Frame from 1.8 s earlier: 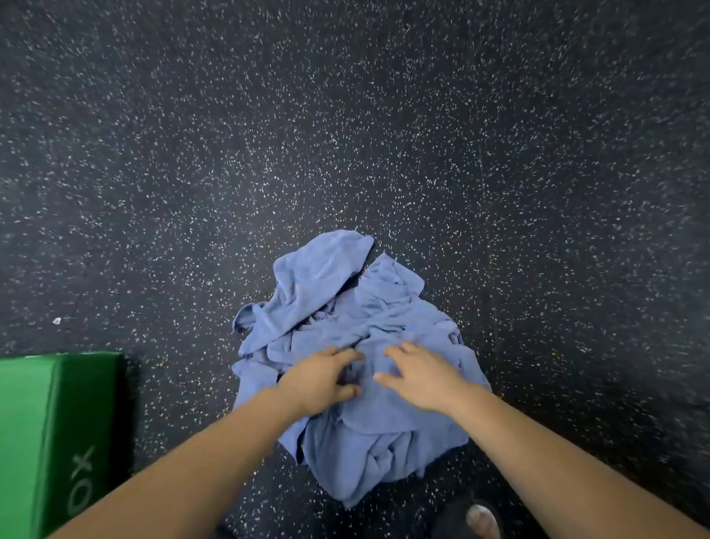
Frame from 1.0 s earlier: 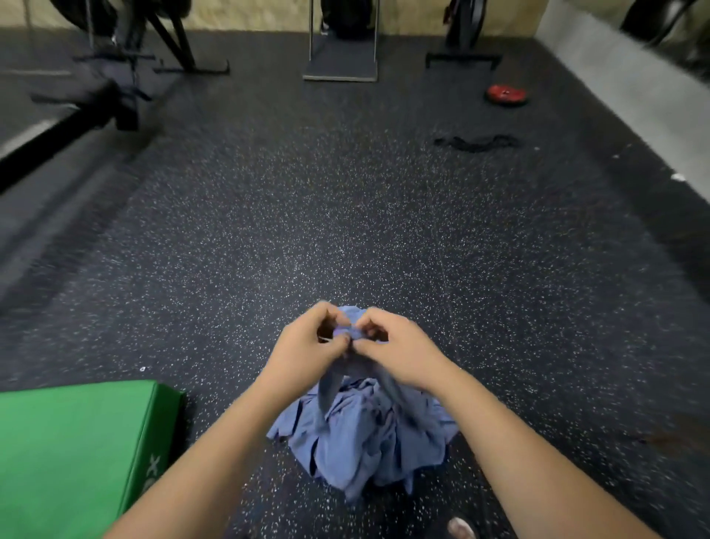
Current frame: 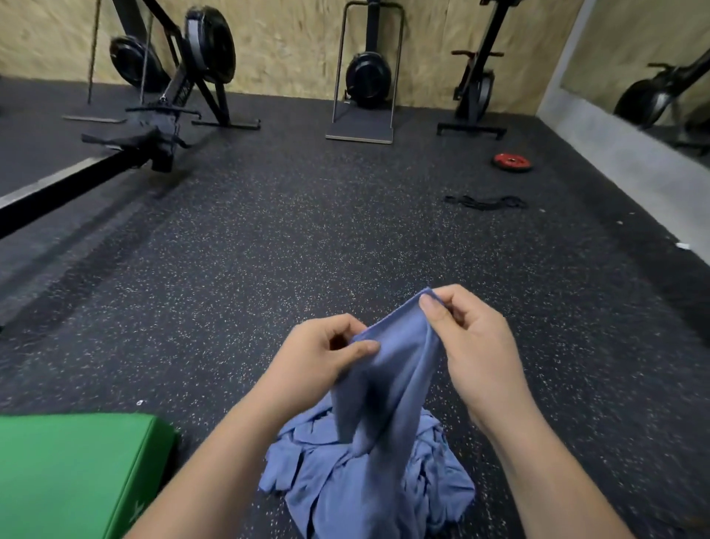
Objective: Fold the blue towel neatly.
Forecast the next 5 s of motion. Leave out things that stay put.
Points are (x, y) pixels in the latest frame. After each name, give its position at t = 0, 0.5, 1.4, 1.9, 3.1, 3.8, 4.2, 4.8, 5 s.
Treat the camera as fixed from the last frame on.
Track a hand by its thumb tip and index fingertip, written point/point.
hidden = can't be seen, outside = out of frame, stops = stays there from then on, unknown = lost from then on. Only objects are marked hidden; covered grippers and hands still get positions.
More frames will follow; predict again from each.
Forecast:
blue towel: (386, 395) (400, 369) (366, 380) (353, 374) (313, 409) (302, 409) (318, 403) (345, 401) (344, 392)
left hand: (373, 346)/(367, 351) (294, 323)/(295, 329) (335, 320)/(343, 318) (261, 295)/(269, 297) (313, 318)/(316, 320) (294, 323)/(301, 313) (310, 319)/(304, 300) (339, 340)/(335, 338) (338, 338)/(332, 335)
right hand: (425, 298)/(420, 317) (485, 277)/(474, 295) (413, 312)/(407, 342) (458, 306)/(445, 325) (326, 322)/(329, 332) (327, 339)/(302, 317) (331, 324)/(327, 330) (341, 315)/(341, 328) (344, 310)/(342, 326)

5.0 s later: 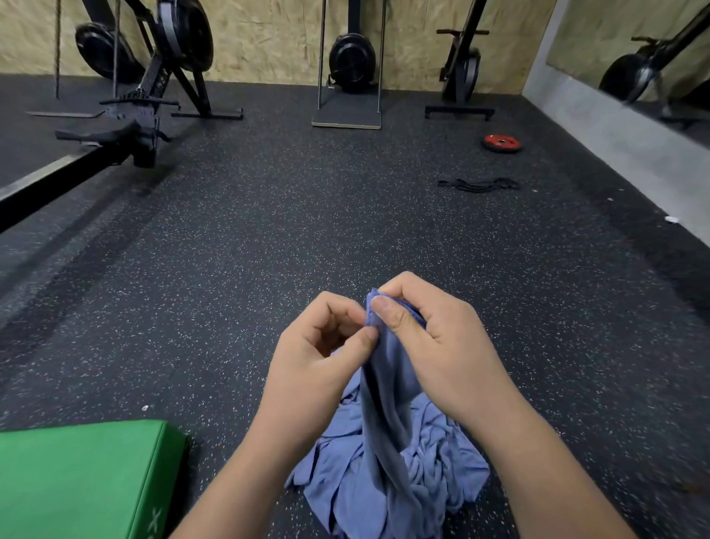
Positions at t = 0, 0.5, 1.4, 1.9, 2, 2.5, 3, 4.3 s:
blue towel: (388, 389) (409, 376) (389, 389) (388, 409) (389, 405) (391, 334) (384, 410) (395, 359)
left hand: (373, 333)/(368, 331) (394, 381)/(386, 395) (364, 347)/(366, 347) (378, 378)/(363, 385) (375, 385)/(360, 396) (297, 348)/(301, 359) (344, 355)/(353, 362) (339, 373)/(348, 375)
right hand: (379, 303)/(378, 320) (416, 276)/(417, 299) (373, 347)/(375, 319) (393, 355)/(395, 363) (402, 343)/(404, 352) (479, 289)/(474, 292) (372, 367)/(379, 316) (417, 335)/(415, 337)

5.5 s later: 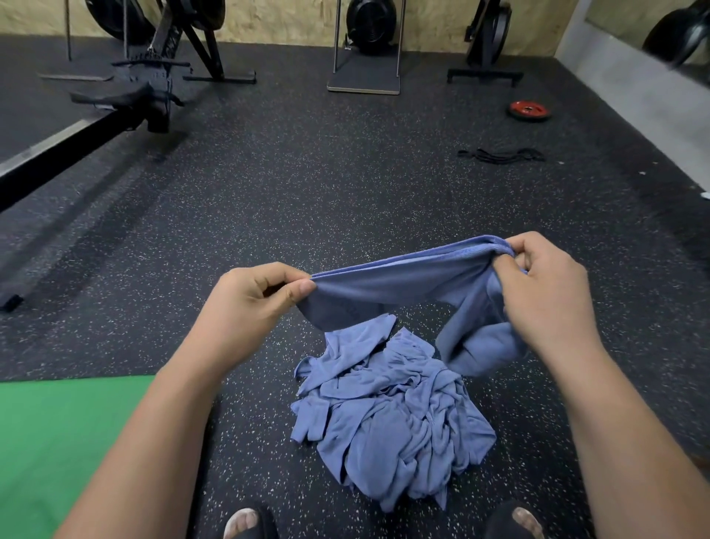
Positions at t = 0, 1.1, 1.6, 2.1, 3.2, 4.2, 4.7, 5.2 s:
blue towel: (427, 283) (355, 360) (372, 369) (369, 362) (398, 360) (372, 332) (330, 384) (395, 355)
left hand: (309, 283)/(313, 288) (338, 322)/(341, 320) (371, 321)/(365, 321) (370, 316)/(380, 293) (393, 333)/(354, 331) (342, 297)/(331, 309) (354, 337)/(345, 333) (374, 358)/(373, 329)
right hand: (508, 258)/(499, 261) (394, 322)/(397, 320) (380, 318)/(391, 318) (393, 325)/(377, 298) (385, 298)/(383, 301) (435, 293)/(424, 293) (349, 347)/(356, 331) (393, 301)/(392, 303)

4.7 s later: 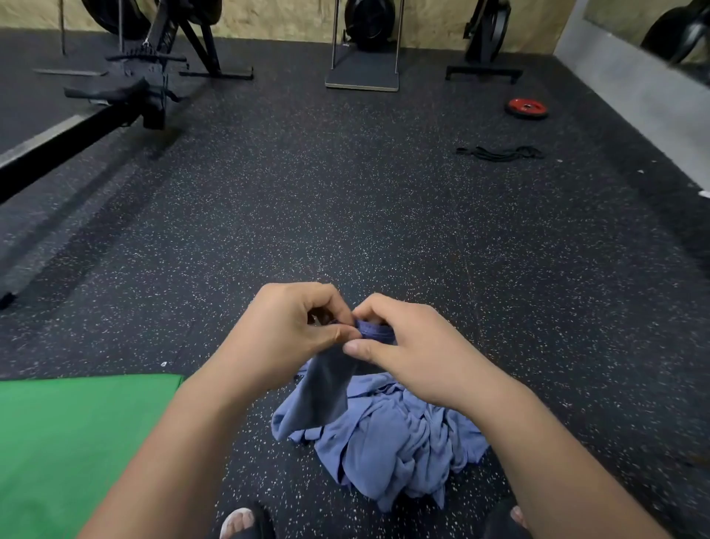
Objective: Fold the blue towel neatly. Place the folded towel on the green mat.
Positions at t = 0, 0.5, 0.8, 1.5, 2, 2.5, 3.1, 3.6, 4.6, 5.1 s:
blue towel: (327, 383) (393, 354) (405, 324) (410, 298) (389, 309) (364, 341) (358, 337) (366, 345) (137, 412) (52, 490)
left hand: (351, 335)/(343, 332) (373, 357)/(372, 328) (358, 354)/(344, 347) (304, 293)/(299, 299) (299, 256)/(296, 286) (354, 279)/(356, 294) (351, 318)/(367, 294) (343, 308)/(361, 292) (96, 376)/(97, 377) (16, 461)/(15, 460)
right hand: (347, 345)/(353, 329) (392, 299)/(391, 300) (448, 260)/(448, 261) (526, 237)/(523, 245) (483, 247)/(485, 256) (375, 304)/(384, 301) (382, 322)/(373, 308) (406, 359)/(413, 343) (159, 417)/(173, 406) (71, 512)/(90, 491)

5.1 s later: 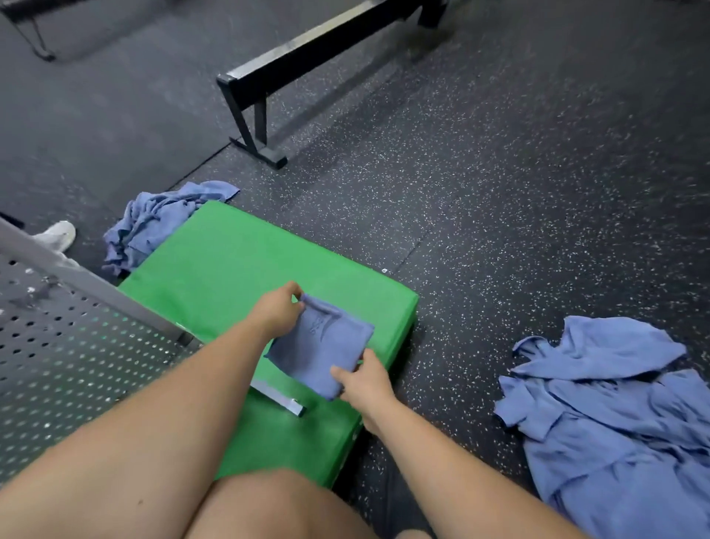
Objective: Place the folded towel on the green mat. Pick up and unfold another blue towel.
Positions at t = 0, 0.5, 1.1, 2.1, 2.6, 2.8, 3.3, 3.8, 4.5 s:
blue towel: (319, 345) (304, 348) stops
blue towel: hidden hidden hidden (685, 462) outside outside hidden hidden hidden
left hand: (300, 304)/(297, 302) (322, 322)/(318, 309) (529, 378)/(527, 370) (659, 448)/(653, 445) outside outside unknown
right hand: (331, 373)/(345, 364) (376, 380)/(376, 375) (604, 451)/(598, 444) (698, 481)/(703, 445) outside unknown

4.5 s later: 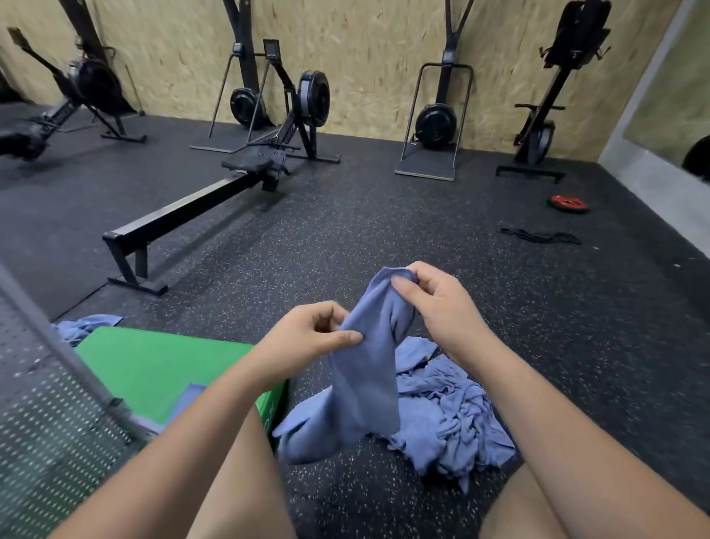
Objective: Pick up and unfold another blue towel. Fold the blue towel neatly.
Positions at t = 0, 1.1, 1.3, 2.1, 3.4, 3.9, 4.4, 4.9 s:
blue towel: (364, 372) (397, 314) (403, 310) (400, 340) (406, 359) (396, 365) (390, 357) (390, 336)
left hand: (360, 339)/(348, 335) (324, 292)/(317, 299) (338, 269)/(340, 275) (352, 289)/(345, 296) (398, 322)/(401, 308) (395, 323)/(395, 311) (396, 324)/(396, 309) (386, 317)/(392, 309)
right hand: (396, 280)/(401, 296) (461, 236)/(457, 257) (476, 243)/(474, 267) (469, 286)/(466, 310) (418, 318)/(420, 322) (404, 327)/(406, 330) (405, 330)/(393, 316) (400, 339)/(404, 314)

